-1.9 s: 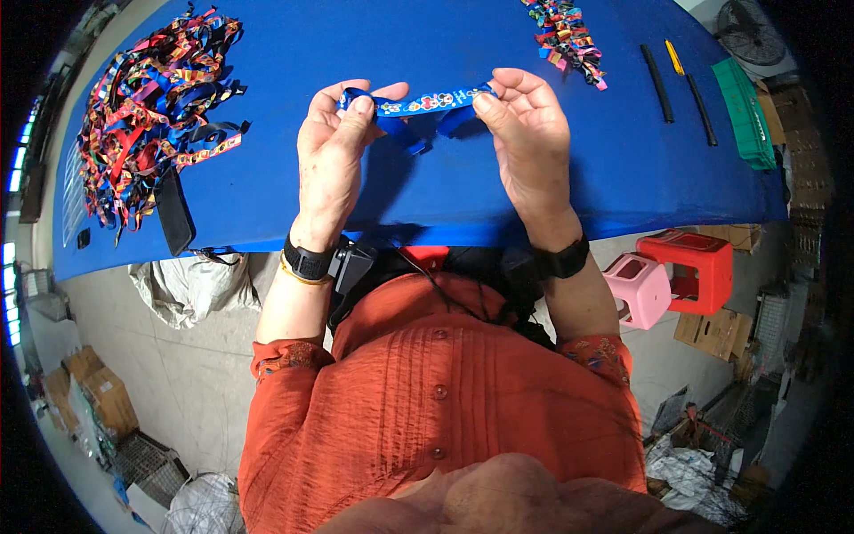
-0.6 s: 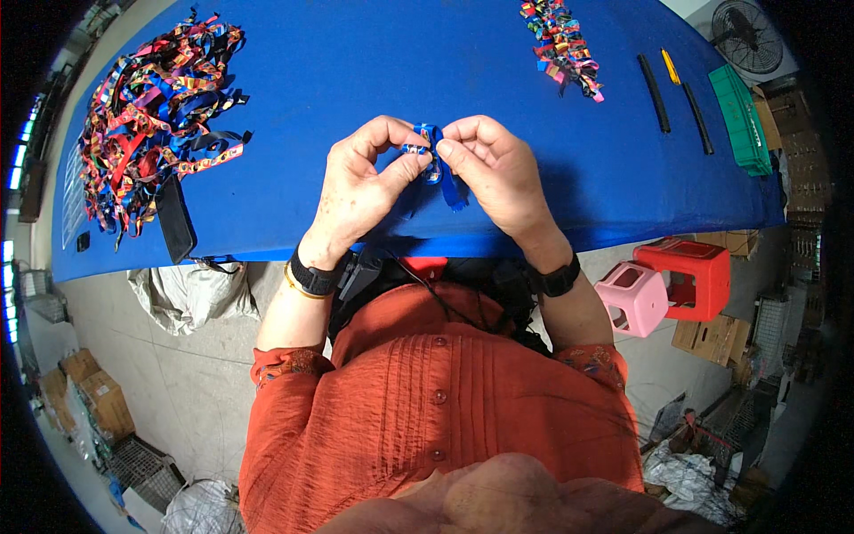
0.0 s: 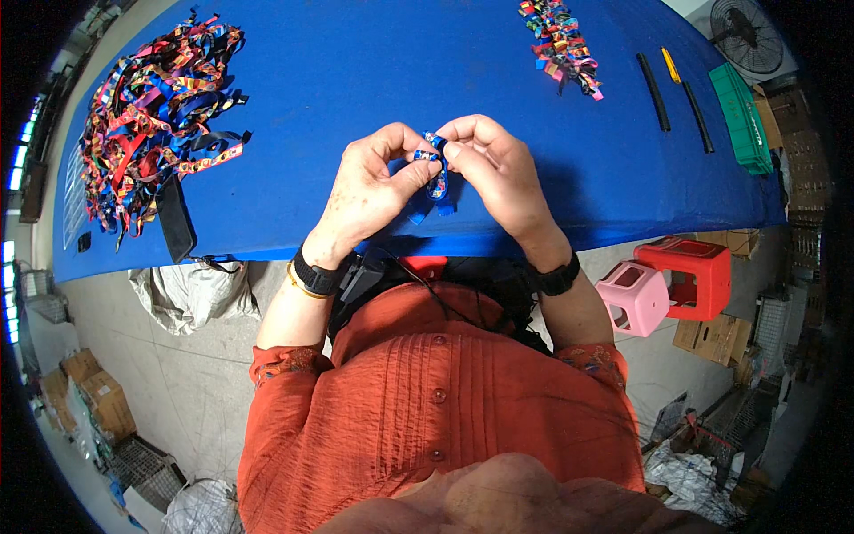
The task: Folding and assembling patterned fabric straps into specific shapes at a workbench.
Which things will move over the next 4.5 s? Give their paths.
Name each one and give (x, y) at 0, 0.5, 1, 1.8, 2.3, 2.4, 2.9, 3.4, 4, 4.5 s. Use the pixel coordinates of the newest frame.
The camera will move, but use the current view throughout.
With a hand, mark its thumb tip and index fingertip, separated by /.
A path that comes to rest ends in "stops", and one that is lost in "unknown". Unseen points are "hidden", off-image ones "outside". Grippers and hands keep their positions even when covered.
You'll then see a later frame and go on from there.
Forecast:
blue patterned fabric strap: (435, 168) (436, 161) (426, 128) (438, 153) (437, 126) (441, 127) (438, 150) (430, 182) (424, 183) (424, 193)
left hand: (437, 163)/(433, 160) (420, 148)/(418, 140) (372, 123)/(372, 116) (420, 112)/(418, 105) (425, 92)/(416, 85) (429, 94)/(421, 87) (420, 118)/(422, 113) (407, 159)/(413, 159) (410, 173)/(405, 162) (414, 180)/(405, 175)
right hand: (443, 144)/(437, 140) (464, 121)/(461, 116) (502, 111)/(495, 104) (474, 98)/(464, 98) (465, 83)/(460, 84) (462, 85)/(458, 87) (459, 114)/(454, 117) (446, 145)/(443, 145) (442, 168)/(440, 165) (434, 176)/(433, 172)

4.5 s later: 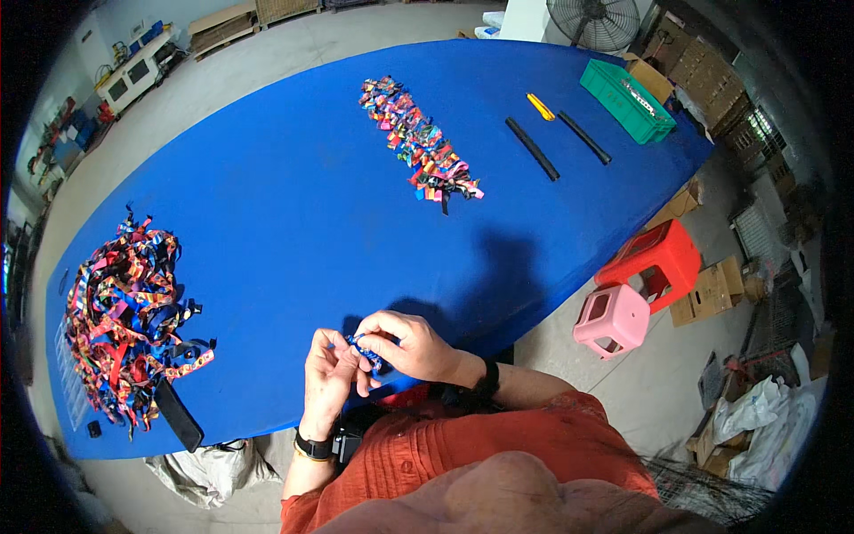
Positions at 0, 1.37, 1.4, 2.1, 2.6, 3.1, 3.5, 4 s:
blue patterned fabric strap: (364, 355) (369, 368) (369, 368) (350, 362) (349, 363) (356, 370) (362, 369) (367, 362)
left hand: (353, 346)/(345, 345) (369, 366)/(362, 366) (370, 365)/(363, 365) (349, 355)/(341, 359) (341, 361)/(330, 369) (362, 375)/(343, 377) (370, 381)/(350, 382) (365, 376)/(350, 378)
right hand: (365, 342)/(364, 337) (366, 355)/(364, 357) (367, 354)/(365, 357) (364, 361)/(368, 357) (366, 369)/(369, 368) (373, 372)/(365, 365) (379, 369)/(359, 360) (377, 369)/(360, 356)

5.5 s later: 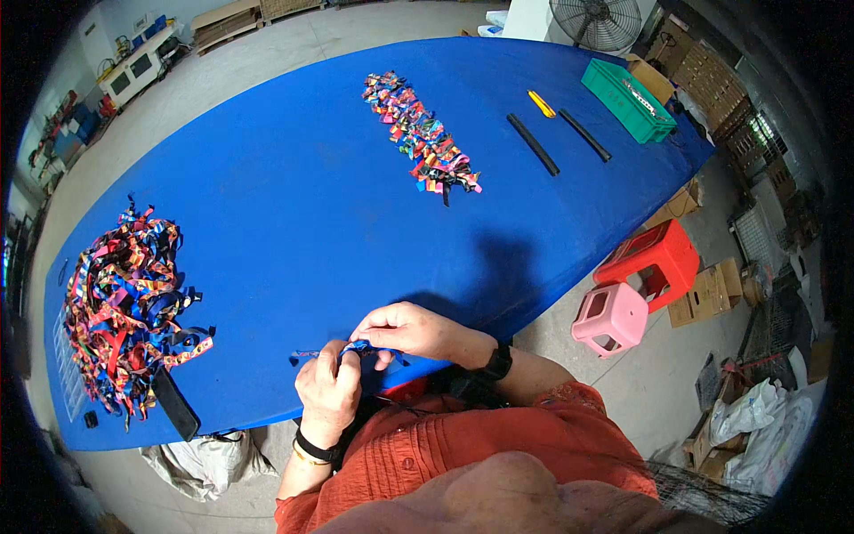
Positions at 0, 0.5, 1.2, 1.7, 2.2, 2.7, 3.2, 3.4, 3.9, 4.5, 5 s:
blue patterned fabric strap: (356, 348) (361, 353) (363, 350) (368, 328) (355, 333) (369, 339) (368, 341) (369, 344) (375, 348) (362, 343) (373, 344)
left hand: (349, 363)/(350, 354) (358, 372)/(357, 362) (352, 371)/(357, 362) (366, 361)/(358, 354) (358, 347)/(363, 336) (364, 343)/(361, 329) (360, 341)/(364, 333) (365, 344)/(370, 338) (379, 354)/(372, 363) (350, 334)/(354, 343) (372, 344)/(369, 348)
right hand: (362, 336)/(353, 344) (364, 339)/(364, 349) (368, 328)/(371, 328) (384, 304)/(385, 302) (373, 316)/(370, 309) (371, 319)/(366, 310) (375, 328)/(373, 326) (378, 331)/(377, 330) (380, 320)/(378, 320) (381, 345)/(383, 334) (378, 336)/(367, 326)

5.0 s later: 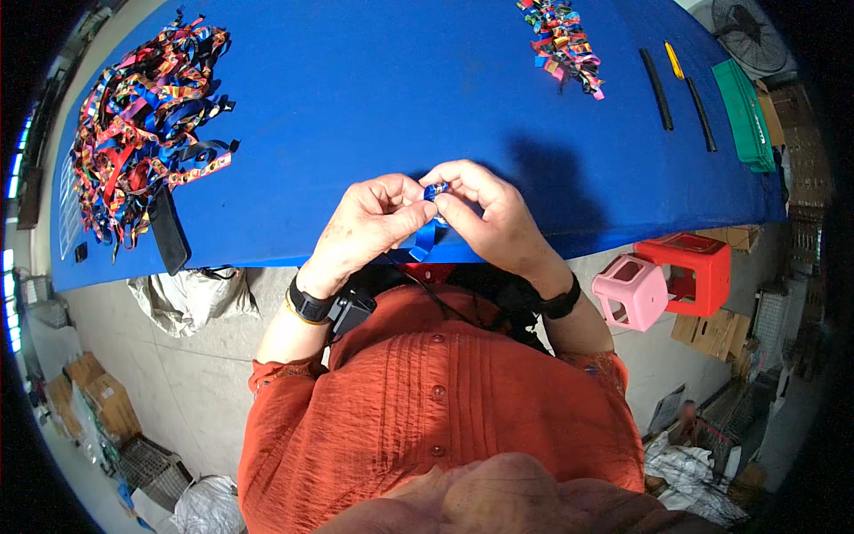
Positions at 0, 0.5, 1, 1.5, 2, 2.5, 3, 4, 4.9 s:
blue patterned fabric strap: (432, 207) (428, 179) (428, 188) (435, 191) (433, 191) (432, 190) (437, 192) (424, 185) (416, 176)
left hand: (432, 206)/(425, 209) (416, 183)/(425, 181) (417, 187)/(424, 197) (420, 189)/(419, 204) (419, 192)/(420, 202) (428, 189)/(441, 194) (433, 196)/(439, 197) (428, 191)/(415, 162) (401, 177)/(413, 177)
right hand: (442, 199)/(433, 183) (449, 176)/(446, 166) (448, 188)/(443, 174) (453, 187)/(446, 177) (452, 187)/(448, 182) (451, 185)/(448, 179) (464, 170)/(465, 163) (437, 195)/(436, 186) (460, 178)/(460, 166)

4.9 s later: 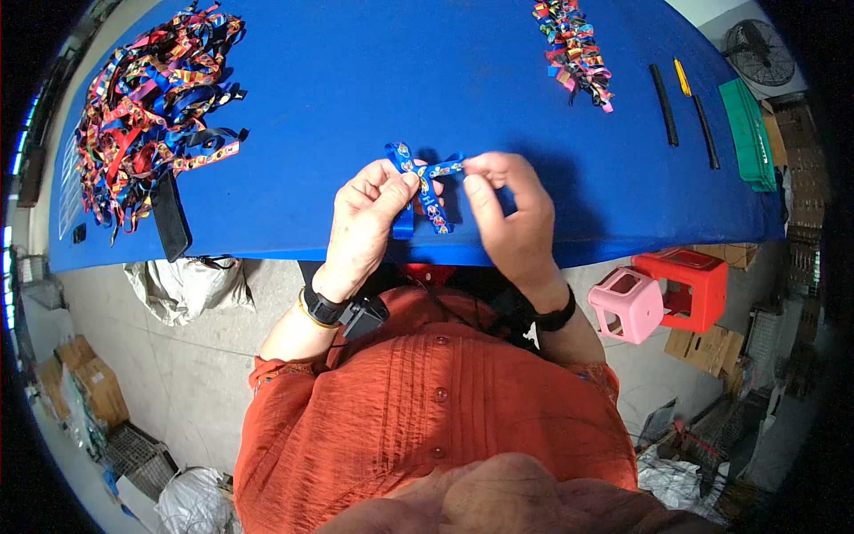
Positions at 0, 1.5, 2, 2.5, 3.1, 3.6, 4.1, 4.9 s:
blue patterned fabric strap: (426, 176) (443, 211) (439, 197) (440, 188) (434, 182) (431, 181) (425, 172) (427, 170)
left hand: (410, 176)/(422, 177) (438, 215)/(442, 219) (428, 196)/(434, 197) (433, 192)/(436, 192) (426, 179)/(426, 194) (418, 173)/(419, 179) (413, 184)/(396, 163) (416, 207)/(421, 171)
right hand: (468, 181)/(469, 169) (442, 181)/(446, 184) (456, 187)/(455, 187) (446, 193)/(447, 194) (442, 185)/(442, 185) (446, 181)/(442, 180) (442, 170)/(456, 158) (447, 214)/(455, 194)

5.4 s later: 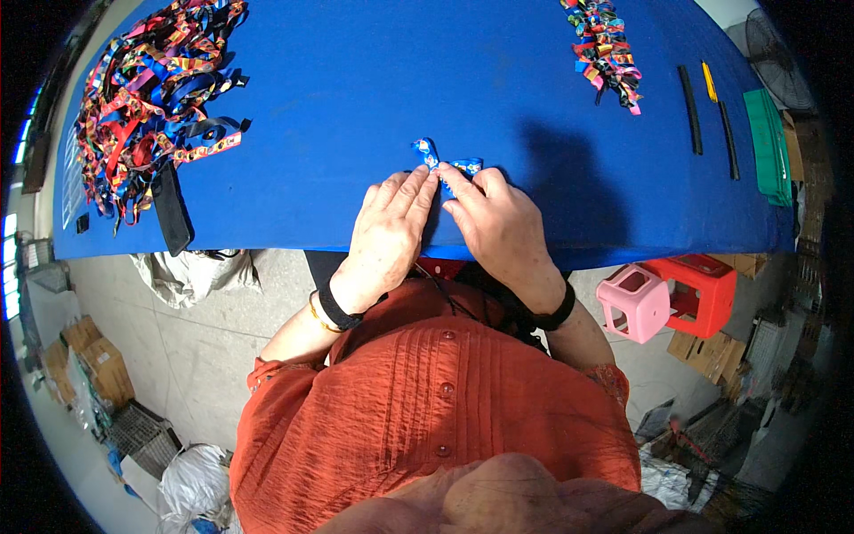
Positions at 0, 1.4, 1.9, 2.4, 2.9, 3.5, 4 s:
left hand: (410, 215)/(433, 175) (423, 205)/(401, 184) (413, 199)/(406, 180) (395, 183)/(394, 177) (393, 194)/(391, 181) (446, 239)/(456, 195) (426, 225)/(436, 176)

